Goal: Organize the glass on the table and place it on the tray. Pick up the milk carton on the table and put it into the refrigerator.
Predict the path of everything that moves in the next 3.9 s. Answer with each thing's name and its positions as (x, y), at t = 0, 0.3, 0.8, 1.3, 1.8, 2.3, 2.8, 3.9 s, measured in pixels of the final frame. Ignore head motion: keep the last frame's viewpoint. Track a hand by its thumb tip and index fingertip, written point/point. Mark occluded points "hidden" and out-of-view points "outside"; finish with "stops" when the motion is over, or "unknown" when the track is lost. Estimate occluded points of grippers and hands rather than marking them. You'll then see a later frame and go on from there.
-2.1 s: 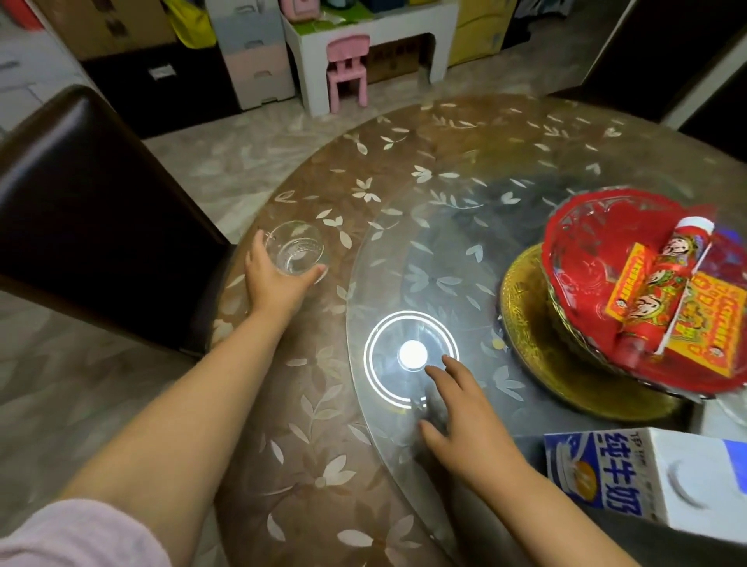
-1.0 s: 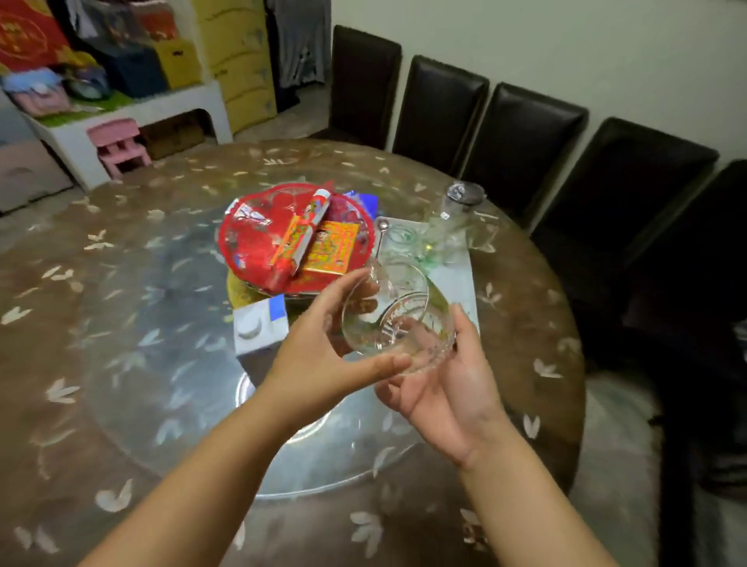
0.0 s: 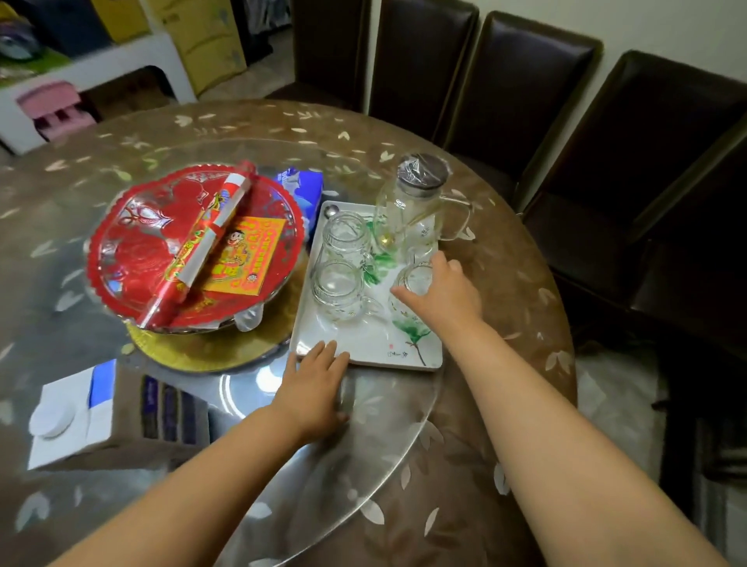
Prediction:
white and blue milk carton: (114, 419) (114, 419) (114, 419) (114, 419) (114, 419) (114, 419) (109, 419) (171, 410)
left hand: (349, 410)/(346, 345) (348, 408)/(342, 344) (345, 411)/(341, 346) (346, 408)/(339, 345) (142, 469)/(149, 429) outside (47, 490)/(18, 383) (149, 477)/(137, 416)
right hand: (393, 287)/(431, 260) (383, 280)/(417, 246) (383, 287)/(415, 257) (397, 276)/(433, 241) (226, 412)/(244, 330) (74, 451)/(106, 365) (26, 469)/(90, 346) (90, 378)/(122, 364)

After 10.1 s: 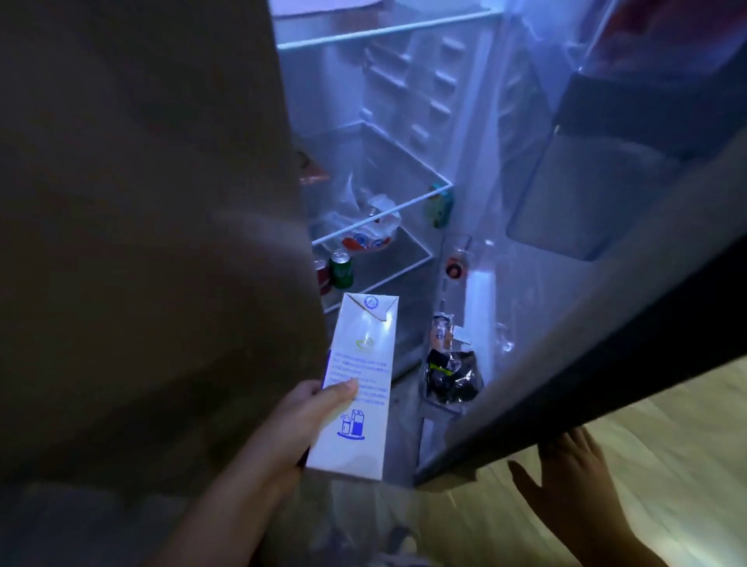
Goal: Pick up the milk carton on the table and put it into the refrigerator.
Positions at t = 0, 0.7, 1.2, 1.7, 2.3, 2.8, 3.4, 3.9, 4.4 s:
white and blue milk carton: (356, 383) (457, 311) (488, 314) (503, 294) (531, 277) (527, 297) (517, 313) (508, 311) (504, 291)
refrigerator door with dispenser and magnets: (584, 234) (665, 273) (680, 277) (704, 260) stops
left hand: (364, 387)/(356, 390) (497, 332)/(497, 330) (550, 340)/(513, 325) (553, 321)/(539, 277) (534, 301)/(525, 249) (517, 334)/(501, 279) (516, 333)/(496, 277) (513, 331)/(491, 279) (544, 285)/(526, 259)
right hand: (514, 462)/(528, 432) (549, 429)/(624, 429) (633, 428)/(690, 431) (609, 387)/(619, 389) (564, 243)/(594, 226) (542, 257)/(565, 235) (516, 270)/(541, 265) (520, 280)/(541, 260) (652, 347)/(649, 341)

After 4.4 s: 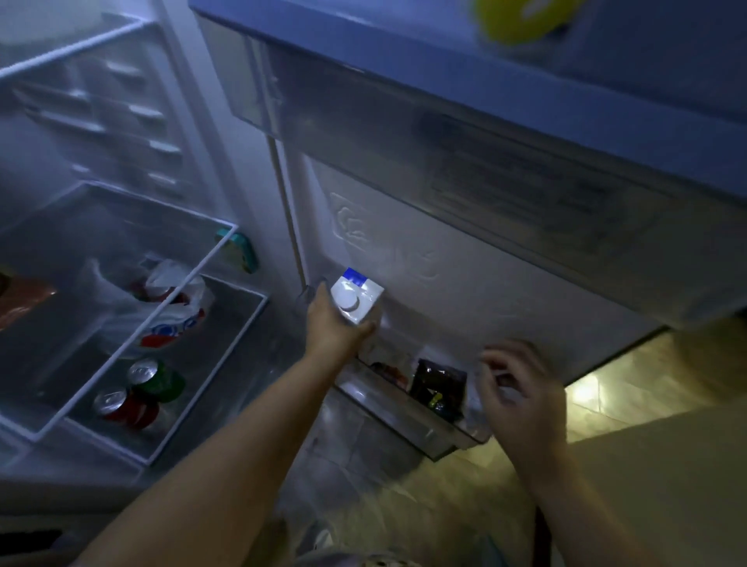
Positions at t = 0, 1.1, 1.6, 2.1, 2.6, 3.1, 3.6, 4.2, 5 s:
white and blue milk carton: (355, 299) (318, 308) (318, 308) hidden hidden hidden hidden hidden hidden
refrigerator door with dispenser and magnets: (490, 228) (475, 241) (430, 248) (306, 239) (274, 211) (252, 208) (233, 217) stops
left hand: (374, 320)/(346, 298) (479, 429)/(491, 386) outside/(388, 496) outside/(52, 520) outside outside outside (180, 474)/(80, 388) (514, 211)/(509, 189)
right hand: (485, 363)/(481, 356) (598, 396)/(635, 351) (462, 530)/(476, 467) (278, 464)/(319, 373) (104, 469)/(174, 346) (62, 454)/(131, 334) (44, 457)/(126, 335) (247, 403)/(274, 301) (528, 252)/(541, 222)

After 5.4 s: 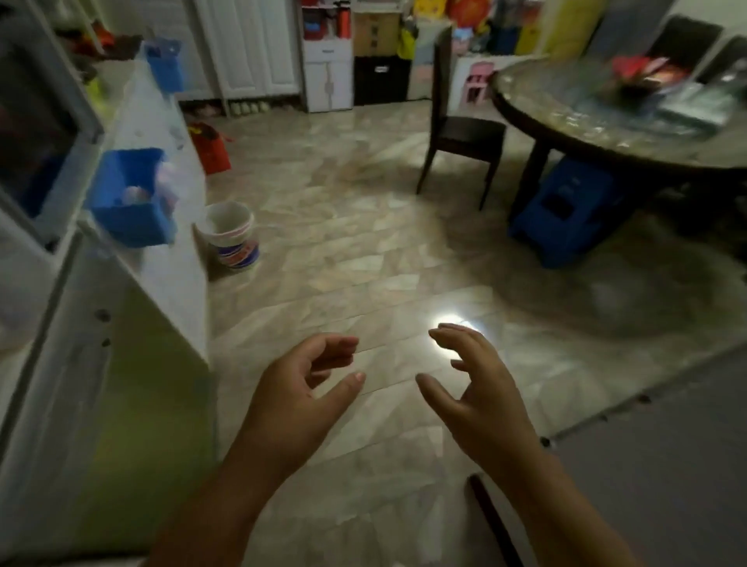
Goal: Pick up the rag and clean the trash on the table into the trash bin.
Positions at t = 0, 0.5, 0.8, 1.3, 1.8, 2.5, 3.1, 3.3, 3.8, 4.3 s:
blue rag: hidden outside outside outside outside (678, 138) (441, 94) (410, 105) (350, 80) (276, 83)
left hand: (366, 373)/(362, 344) (647, 231)/(653, 214) (670, 204)/(682, 190) (690, 178)/(704, 175) (734, 214)/outside (659, 113)/(654, 114) (439, 76)/(442, 96) (408, 79)/(410, 86) (345, 67)/(345, 69) (236, 66)/(241, 68)
right hand: (416, 379)/(426, 332) (640, 258)/(673, 242) (702, 227)/(742, 219) outside outside (714, 110)/(705, 108) (457, 56)/(448, 60) (424, 74)/(420, 79) (350, 64)/(343, 70) (289, 61)/(282, 66)

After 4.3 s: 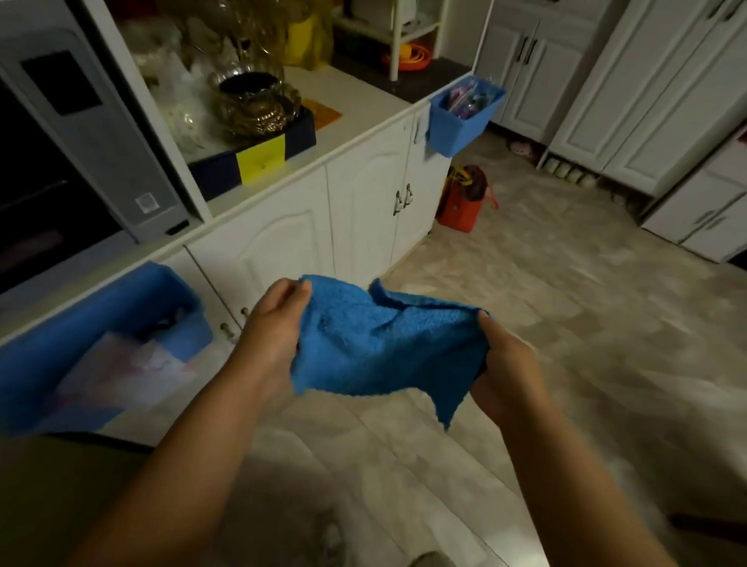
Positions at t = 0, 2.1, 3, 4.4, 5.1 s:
blue rag: (388, 345) (403, 347) (520, 329) outside outside
white bucket trash bin with liner: hidden (351, 333) (440, 342) outside outside
left hand: (308, 282)/(316, 293) (337, 346)/(327, 348) (414, 325)/(412, 322) outside outside
right hand: (474, 315)/(448, 313) (408, 336)/(411, 337) (527, 315)/(535, 313) unknown

